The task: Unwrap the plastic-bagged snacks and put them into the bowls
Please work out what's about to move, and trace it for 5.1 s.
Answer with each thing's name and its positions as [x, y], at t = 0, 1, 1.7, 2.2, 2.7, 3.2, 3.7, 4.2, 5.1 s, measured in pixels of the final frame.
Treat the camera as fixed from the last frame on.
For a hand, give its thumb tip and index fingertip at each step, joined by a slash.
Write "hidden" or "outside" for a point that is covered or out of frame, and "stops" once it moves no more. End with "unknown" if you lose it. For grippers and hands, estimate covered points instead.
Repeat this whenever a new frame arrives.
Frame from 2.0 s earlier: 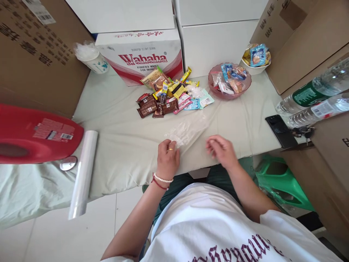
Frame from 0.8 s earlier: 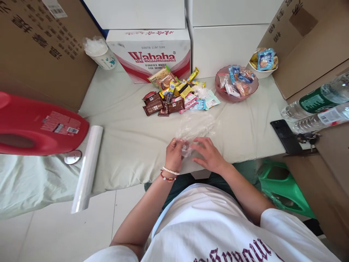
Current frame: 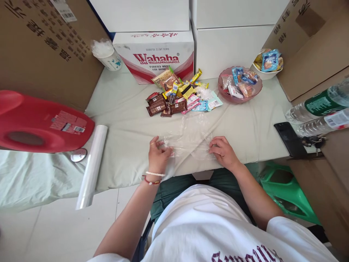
clear plastic wrap sheet: [189, 142] [199, 145] [199, 146] [200, 146] [200, 144] [199, 149] [198, 147] [195, 145] [190, 136]
pink wafer packets: [193, 103] [193, 103] [189, 103] [231, 127] [228, 133] [196, 133] [192, 143] [194, 141] [194, 141]
left hand: [172, 146]/[161, 138] [179, 147]/[179, 135] [181, 149]/[179, 135] [181, 148]/[179, 135] [180, 147]/[177, 135] [181, 147]/[176, 133] [171, 142]/[164, 131] [167, 168]/[175, 156] [168, 140]/[170, 142]
right hand: [214, 149]/[208, 155] [234, 143]/[225, 145] [196, 106]/[193, 102] [232, 131]/[235, 128] [231, 144]/[233, 126] [207, 142]/[199, 123] [203, 146]/[191, 135] [208, 169]/[204, 155] [209, 129]/[206, 129]

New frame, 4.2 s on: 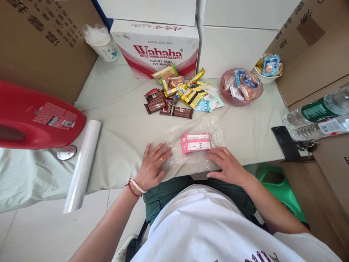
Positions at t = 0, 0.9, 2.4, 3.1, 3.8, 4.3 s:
clear plastic wrap sheet: [195, 146] [190, 136] [193, 134] [192, 135] [193, 135] [192, 138]
left hand: [165, 168]/[175, 156] [168, 140]/[169, 142] [168, 142]/[161, 142] [166, 144]/[158, 146] [192, 144]/[196, 137] [193, 145]/[196, 138]
right hand: [208, 170]/[204, 156] [210, 130]/[207, 130] [192, 145]/[185, 139] [191, 146]/[185, 140] [203, 121]/[198, 115] [191, 126]/[192, 129]

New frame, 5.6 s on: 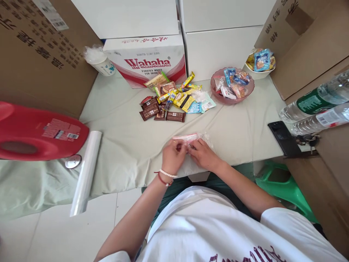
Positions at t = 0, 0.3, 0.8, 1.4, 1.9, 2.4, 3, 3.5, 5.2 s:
clear plastic wrap sheet: [191, 142] [193, 141] [187, 142] [179, 139] [202, 118] [228, 87] [223, 93] [231, 88] [231, 88]
pink wafer packets: [185, 141] [187, 141] [186, 142] [179, 139] [202, 118] [228, 87] [223, 93] [231, 88] [231, 88]
clear plastic wrap sheet: [200, 95] [200, 95] [200, 95] [200, 95] [200, 95] [200, 95] [200, 95] [198, 96] [198, 153]
left hand: [183, 144]/[183, 144] [190, 150]/[190, 140] [189, 151]/[192, 140] [157, 165]/[162, 163] [158, 166]/[161, 162] [157, 166]/[160, 161] [156, 166]/[160, 160] [152, 165]/[154, 162] [185, 147]/[185, 146]
right hand: [190, 153]/[183, 150] [208, 137]/[208, 132] [199, 135]/[199, 136] [172, 153]/[178, 135] [213, 117]/[209, 112] [233, 74]/[228, 77] [222, 84]/[220, 86] [198, 97]/[198, 95] [203, 142]/[207, 146]

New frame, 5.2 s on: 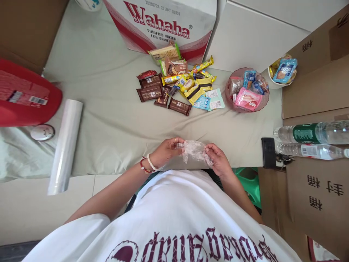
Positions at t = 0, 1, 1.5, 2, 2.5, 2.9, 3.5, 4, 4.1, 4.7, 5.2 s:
clear plastic wrap sheet: [195, 151] [193, 145] [197, 147] [197, 144] [189, 144] [195, 142] [186, 139] [191, 141] [190, 140] [190, 140] [180, 141]
right hand: [206, 148]/[206, 149] [209, 150]/[209, 148] [203, 152]/[205, 152] [210, 150]/[209, 144] [194, 143]/[197, 147] [216, 137]/[214, 141] [208, 128]/[209, 131] [205, 142]/[212, 130] [208, 144]/[212, 132] [197, 151]/[191, 146] [179, 158]/[174, 149]

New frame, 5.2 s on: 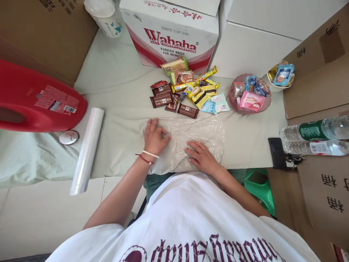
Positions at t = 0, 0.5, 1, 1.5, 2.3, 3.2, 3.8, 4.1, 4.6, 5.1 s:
clear plastic wrap sheet: [188, 143] [194, 142] [200, 145] [199, 144] [195, 148] [194, 140] [190, 137] [194, 141] [195, 145] [197, 145]
orange-brown biscuit packet: [184, 77] [184, 77] [184, 77] [195, 67] [197, 146] [195, 146] [195, 146] [190, 143] [192, 145] [194, 143]
left hand: [168, 135]/[165, 134] [188, 143]/[189, 132] [184, 145]/[187, 133] [184, 145]/[186, 133] [184, 144]/[186, 132] [171, 148]/[170, 153] [173, 136]/[168, 130] [171, 135]/[171, 132] [188, 142]/[190, 140] [193, 150]/[198, 142]
right hand: [189, 159]/[184, 150] [191, 160]/[185, 152] [197, 88]/[196, 88] [194, 76]/[199, 73] [198, 149]/[193, 141] [215, 151]/[211, 152] [193, 128]/[192, 123] [191, 148]/[183, 143] [193, 155]/[185, 147] [210, 152]/[210, 149]

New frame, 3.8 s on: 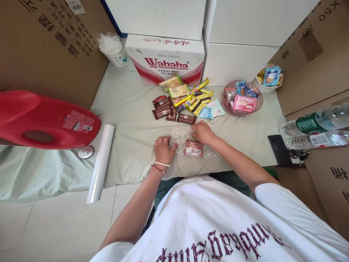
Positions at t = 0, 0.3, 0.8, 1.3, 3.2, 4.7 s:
clear plastic wrap sheet: [192, 143] [196, 146] [197, 150] [199, 150] [231, 95] [231, 92]
orange-brown biscuit packet: [194, 149] [190, 147] [192, 149] [196, 147] [231, 95] [231, 92]
left hand: [175, 143]/[170, 137] [173, 141]/[173, 139] [188, 146]/[190, 145] [194, 154]/[198, 146] [172, 160]/[174, 157] [171, 161]/[174, 158]
right hand: [193, 133]/[192, 129] [192, 152]/[184, 148] [195, 158]/[186, 152] [211, 155]/[210, 152] [267, 79]/[273, 76] [235, 89]/[236, 91]

